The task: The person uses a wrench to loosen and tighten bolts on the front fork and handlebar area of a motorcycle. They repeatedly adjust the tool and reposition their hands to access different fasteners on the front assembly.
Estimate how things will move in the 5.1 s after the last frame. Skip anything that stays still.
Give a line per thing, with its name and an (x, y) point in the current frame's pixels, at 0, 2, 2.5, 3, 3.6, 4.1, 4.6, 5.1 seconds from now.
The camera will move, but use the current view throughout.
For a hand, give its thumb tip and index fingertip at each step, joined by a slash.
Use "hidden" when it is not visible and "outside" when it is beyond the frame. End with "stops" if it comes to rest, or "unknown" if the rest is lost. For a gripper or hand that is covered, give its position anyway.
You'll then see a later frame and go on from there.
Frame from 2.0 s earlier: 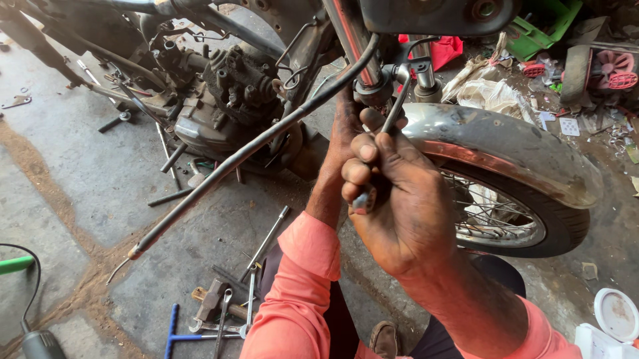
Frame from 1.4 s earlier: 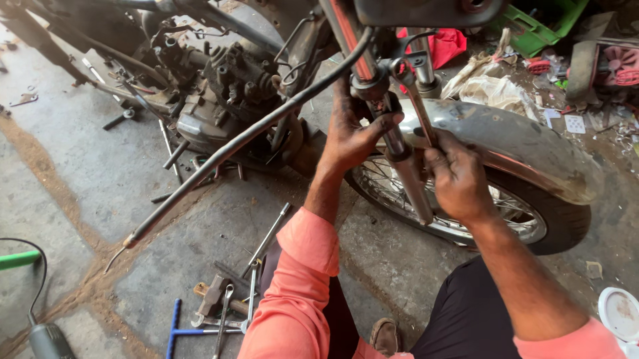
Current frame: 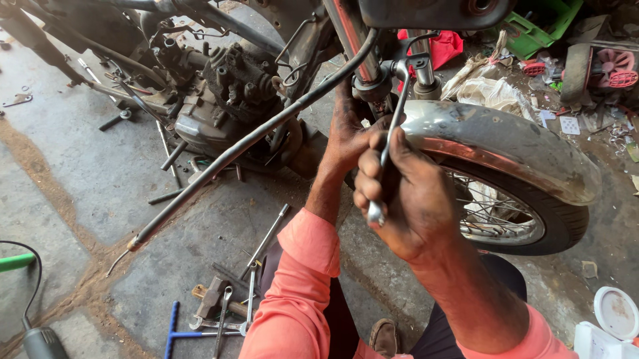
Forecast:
silver ring wrench: (391, 135) hidden hidden hidden (446, 43) (470, 110) (469, 97) (467, 80)
left hand: (396, 120)/(353, 59) (370, 56)/(365, 9) (350, 51)/(345, 34) (346, 41)/(350, 17) (373, 41)/(370, 1) (363, 55)/(366, 4) (339, 50)/(337, 36) (350, 65)/(342, 42)
right hand: (403, 132)/(375, 142) (440, 131)/(437, 131) (451, 127)/(446, 129) (458, 120)/(451, 124) (460, 117)/(450, 123) (461, 115)/(450, 122) (466, 113)/(460, 119) (475, 117)/(469, 125)

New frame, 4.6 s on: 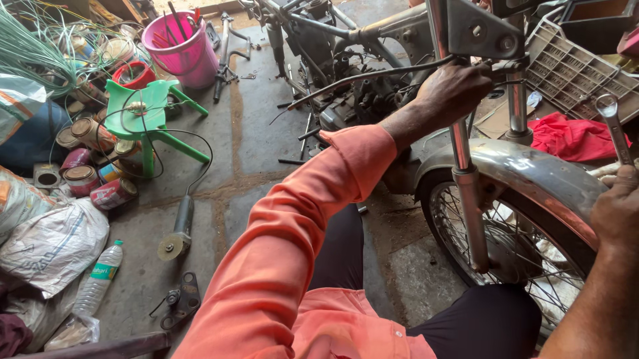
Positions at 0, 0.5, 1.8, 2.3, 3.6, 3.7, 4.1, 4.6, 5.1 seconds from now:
silver ring wrench: (621, 164) (615, 143) (598, 129) (606, 132) (603, 130) (601, 129) (600, 126) (597, 127) (605, 133)
left hand: (480, 95)/(481, 85) (485, 103)/(483, 87) (471, 100)/(469, 81) (470, 105)/(468, 91) (472, 107)/(466, 85) (469, 115)/(466, 83) (465, 107)/(459, 85) (466, 111)/(468, 83) (468, 114)/(472, 89)
right hand: (614, 179)/(608, 188) (621, 179)/(613, 189) (608, 165)/(604, 178) (614, 168)/(611, 181) (619, 158)/(614, 173) (617, 157)/(612, 174) (618, 156)/(612, 171) (615, 154)/(608, 172) (619, 156)/(619, 170)

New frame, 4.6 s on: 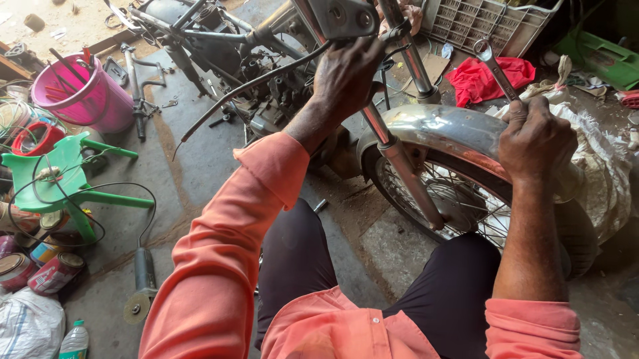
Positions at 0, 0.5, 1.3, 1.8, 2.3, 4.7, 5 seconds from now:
silver ring wrench: (501, 78) (509, 82) (510, 77) (504, 76) (503, 76) (436, 103) (414, 99)
left hand: (382, 84)/(376, 54) (383, 86)/(380, 60) (392, 81)/(381, 58) (388, 77)/(380, 63) (384, 78)/(378, 65) (374, 131)/(381, 72) (375, 121)/(385, 76)
right hand: (519, 101)/(518, 120) (523, 102)/(527, 116) (525, 97)/(528, 112) (521, 95)/(525, 109) (516, 93)/(522, 109) (437, 120)/(441, 101) (416, 121)/(426, 93)

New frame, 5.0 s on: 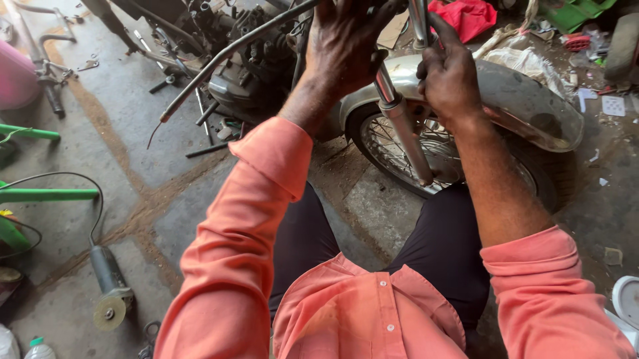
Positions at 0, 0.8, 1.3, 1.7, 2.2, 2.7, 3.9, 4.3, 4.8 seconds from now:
silver ring wrench: (427, 20) (436, 9) (455, 10) (471, 11) (479, 53) (507, 132) outside outside outside
left hand: (381, 52)/outside (389, 37)/outside (390, 42)/(388, 5) (390, 49)/(399, 20) (399, 95)/(403, 60) (389, 194)/(406, 131) outside outside outside
right hand: (430, 49)/(440, 11) (435, 25)/outside outside (480, 45)/(480, 28) (479, 87)/(477, 57) (534, 150)/(504, 136) outside outside outside

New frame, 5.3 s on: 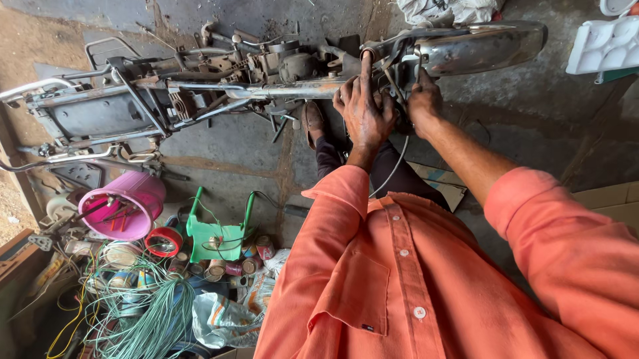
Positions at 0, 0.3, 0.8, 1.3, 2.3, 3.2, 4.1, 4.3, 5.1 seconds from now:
silver ring wrench: (417, 74) (421, 75) (438, 72) (435, 83) (437, 78) (436, 65) (438, 58) (445, 67) (431, 64)
right hand: (415, 86)/(419, 65) (415, 98)/(420, 72) (439, 84)/(443, 64) (435, 96)/(437, 75) (435, 90)/(439, 70) (432, 61)/(428, 64) (435, 56)/(428, 58) (431, 54)/(426, 56) (433, 59)/(427, 62)

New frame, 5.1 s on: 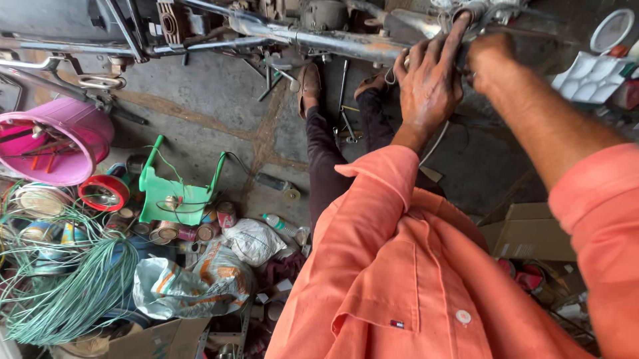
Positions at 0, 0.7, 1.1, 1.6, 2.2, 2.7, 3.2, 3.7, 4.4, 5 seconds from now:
silver ring wrench: (471, 52) (476, 53) (483, 45) (472, 48) (474, 61) (469, 65) (474, 63) (475, 68) (477, 73) (475, 64)
left hand: (455, 75)/(464, 21) (461, 73)/(462, 20) (452, 74)/(471, 17) (464, 64)/(448, 19) (470, 49)/(447, 34) (467, 44)/(454, 24) (470, 44)/(456, 33) (475, 44)/(455, 31) (470, 39)/(448, 32) (455, 78)/(449, 43)
right hand: (475, 47)/(468, 49) (469, 62)/(469, 62) (474, 61)/(480, 60) (467, 57)/(471, 58) (464, 71)/(467, 72) (460, 78)/(461, 81) (460, 79)/(458, 87) (469, 74)/(462, 78) (477, 74)/(469, 71) (465, 76)/(466, 75)

